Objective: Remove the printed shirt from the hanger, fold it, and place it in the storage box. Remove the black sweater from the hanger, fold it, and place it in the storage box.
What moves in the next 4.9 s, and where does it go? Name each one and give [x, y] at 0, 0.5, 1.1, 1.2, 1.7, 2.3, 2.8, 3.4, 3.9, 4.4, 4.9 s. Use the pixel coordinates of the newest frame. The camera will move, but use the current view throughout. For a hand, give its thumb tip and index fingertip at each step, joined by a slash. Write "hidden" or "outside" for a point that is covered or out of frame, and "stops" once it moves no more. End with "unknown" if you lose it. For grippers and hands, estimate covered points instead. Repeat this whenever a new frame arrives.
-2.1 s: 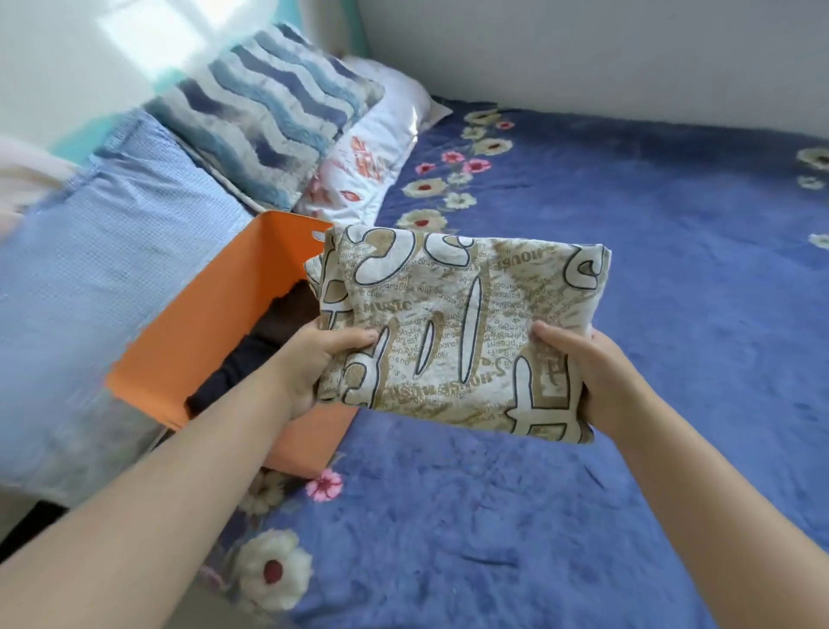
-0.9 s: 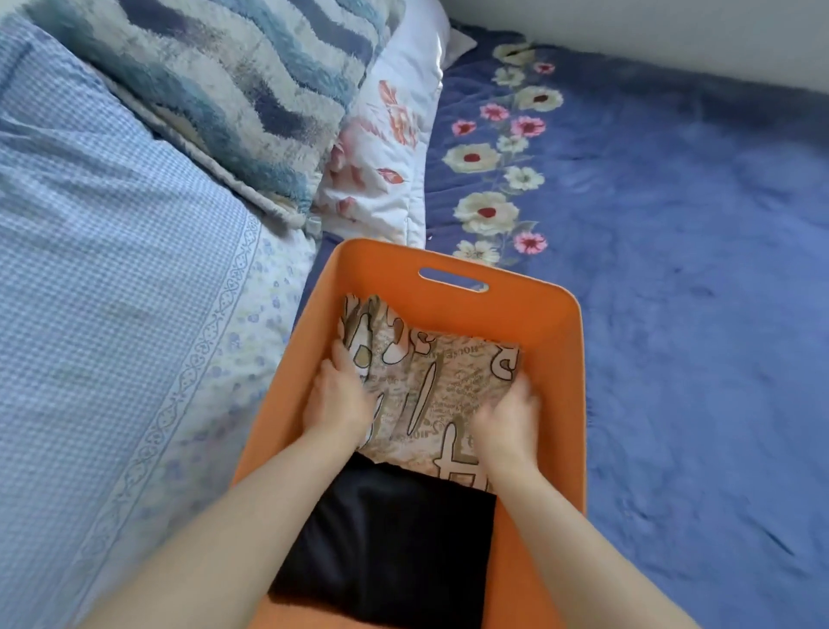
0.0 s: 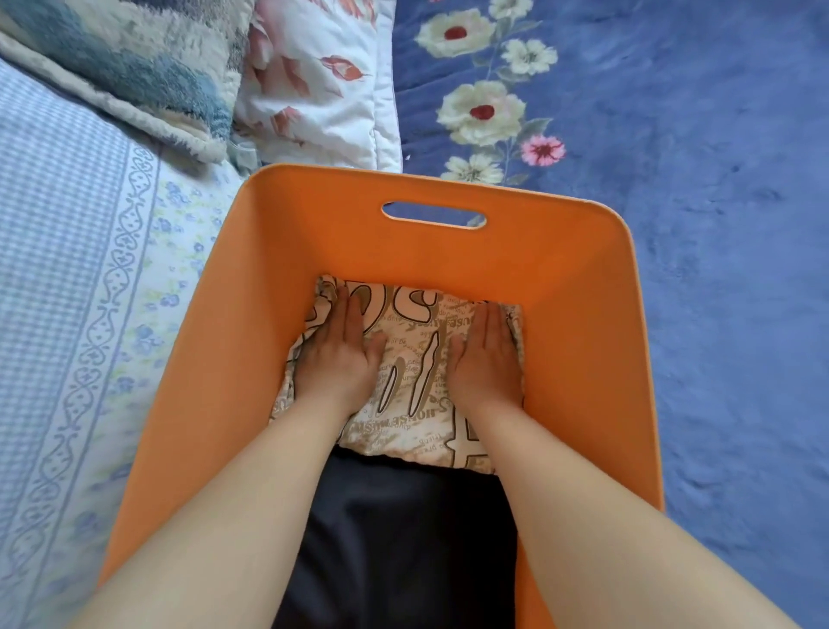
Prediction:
beige printed shirt: [408, 374] [434, 415] hidden hidden hidden hidden hidden hidden hidden hidden hidden
left hand: [376, 323]/[351, 284] [359, 320]/[349, 288] unknown
right hand: [457, 332]/[484, 298] [519, 351]/[483, 289] unknown

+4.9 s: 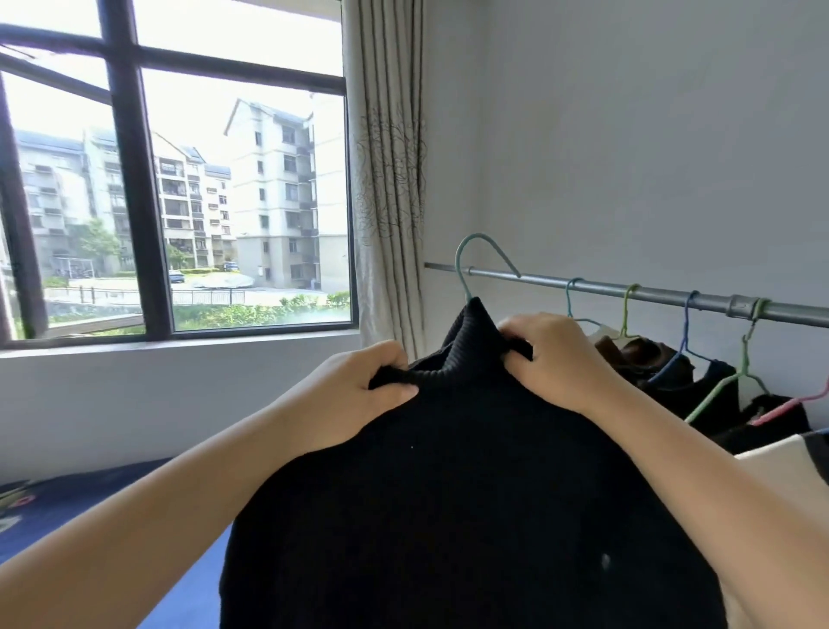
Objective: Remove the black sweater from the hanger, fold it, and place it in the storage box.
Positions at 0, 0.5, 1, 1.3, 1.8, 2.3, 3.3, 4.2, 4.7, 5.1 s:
black turtleneck sweater: [460, 506] [263, 540] [216, 542] [228, 494] [233, 463] [294, 448] [350, 418] [339, 430] [313, 405] [321, 412]
pale green wire hanger: [471, 344] [358, 364] [300, 394] [306, 382] [291, 380] [332, 372] [390, 340] [386, 365] [373, 322] [377, 328]
left hand: [430, 382]/[417, 392] [271, 421]/[259, 417] [217, 432]/[180, 447] [215, 407]/[151, 419] [236, 383]/[209, 403] [294, 374]/[286, 381] [319, 381]/[342, 349] [315, 380]/[328, 360] [276, 342]/[261, 346] [264, 377]/[277, 386]
right hand: [506, 343]/[493, 336] [341, 360]/[363, 369] [313, 400]/[313, 397] [283, 378]/[282, 371] [276, 366]/[268, 370] [325, 357]/[319, 358] [378, 328]/[376, 328] [349, 378]/[350, 383] [322, 321]/[352, 334] [332, 328]/[361, 335]

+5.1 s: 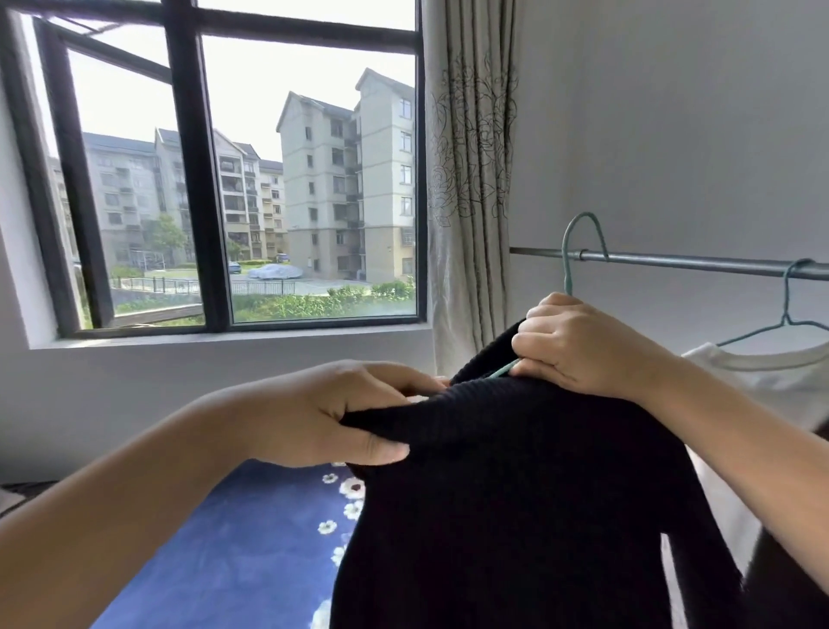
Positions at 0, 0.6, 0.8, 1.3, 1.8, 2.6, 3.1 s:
black turtleneck sweater: [512, 512] [482, 491] [489, 483] [485, 517] [461, 590] outside outside
pale green wire hanger: [566, 340] [577, 335] [581, 332] [577, 370] [523, 382] [590, 552] outside
left hand: [411, 445]/[437, 465] [458, 390]/[493, 373] [439, 382]/[456, 363] [427, 395]/[426, 373] [433, 434]/[423, 438] [389, 425]/[378, 417] [378, 604]/[375, 596]
right hand: [501, 341]/[533, 350] [518, 331]/[540, 348] [521, 320]/[546, 340] [498, 360]/[530, 394] [504, 330]/[514, 363] [567, 498]/[571, 505] outside

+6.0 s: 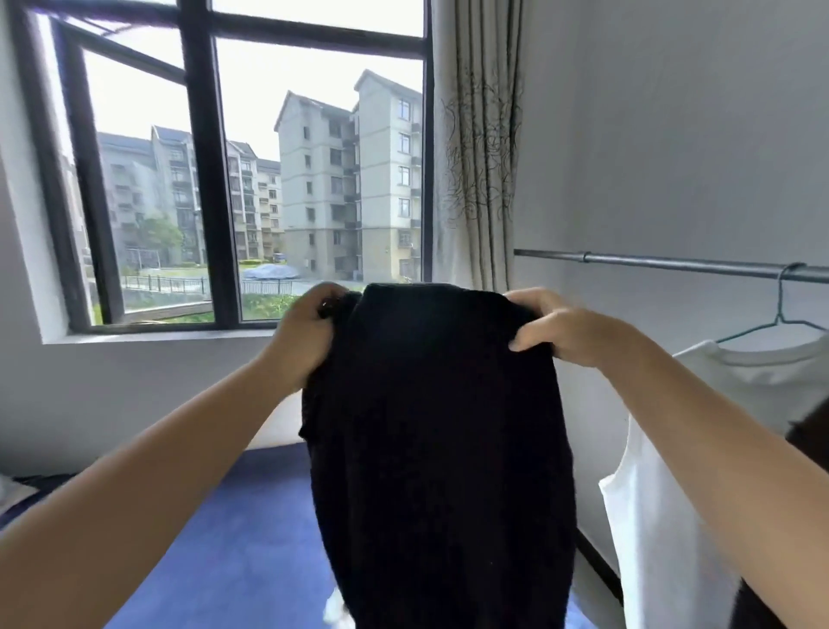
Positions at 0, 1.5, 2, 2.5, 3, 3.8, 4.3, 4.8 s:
black turtleneck sweater: [440, 460] hidden hidden outside outside outside outside outside
right hand: [496, 347]/[476, 335] outside outside outside outside outside/[256, 625] outside outside

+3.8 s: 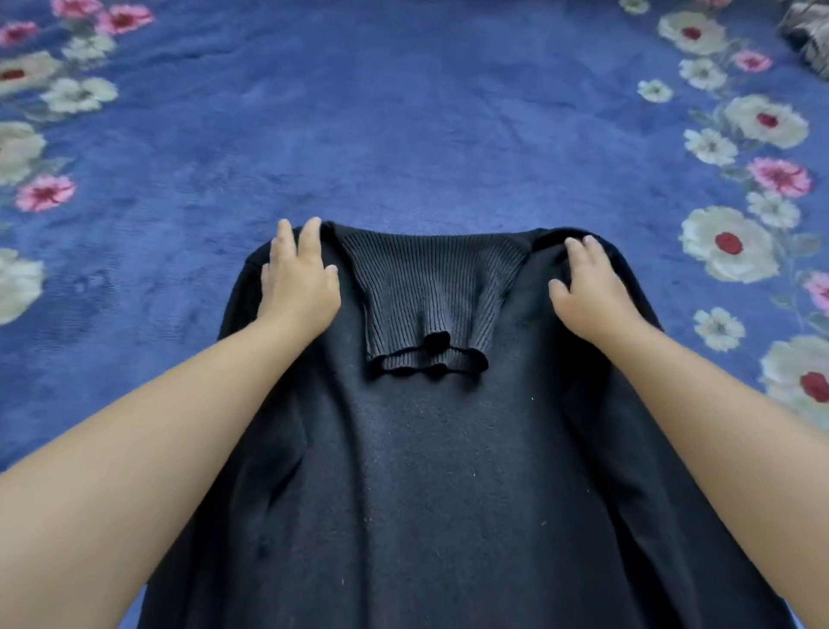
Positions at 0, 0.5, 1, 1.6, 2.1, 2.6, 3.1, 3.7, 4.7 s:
black turtleneck sweater: [447, 473] [439, 460] [434, 470] [440, 483] [461, 521] [442, 527] [483, 581] [484, 577] [465, 622]
left hand: [327, 261]/[307, 212] [359, 334]/[366, 314] [384, 341]/[366, 326] [353, 370]/[368, 360] [362, 420]/[374, 367] [514, 524]/[500, 492] outside/[527, 555] outside outside
right hand: [556, 276]/[574, 234] [532, 338]/[512, 344] [501, 360]/[508, 335] [501, 366]/[498, 359] [648, 579]/[714, 520] outside [673, 601]/[675, 591] outside outside

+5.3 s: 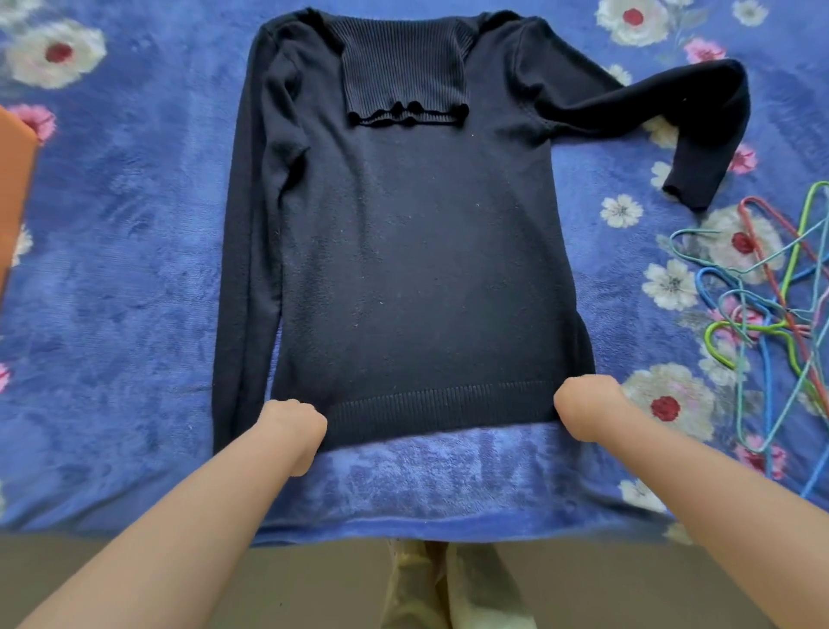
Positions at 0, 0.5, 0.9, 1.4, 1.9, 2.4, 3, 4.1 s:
black turtleneck sweater: [421, 240] [419, 232] [384, 209] [303, 140] [314, 135] [301, 119] [346, 141] [419, 210]
left hand: [294, 438]/[305, 431] [267, 366]/[218, 343] [143, 274]/[151, 255] outside [110, 188]/[107, 166] [114, 190]/[119, 173] [114, 188]/[121, 161] [324, 162]/[313, 137]
right hand: [578, 405]/[566, 406] [469, 331]/[467, 341] [357, 239]/[342, 228] [240, 154]/[255, 135] [243, 65]/[233, 50] [221, 81]/[207, 64] [244, 127]/[250, 95] [503, 183]/[520, 177]

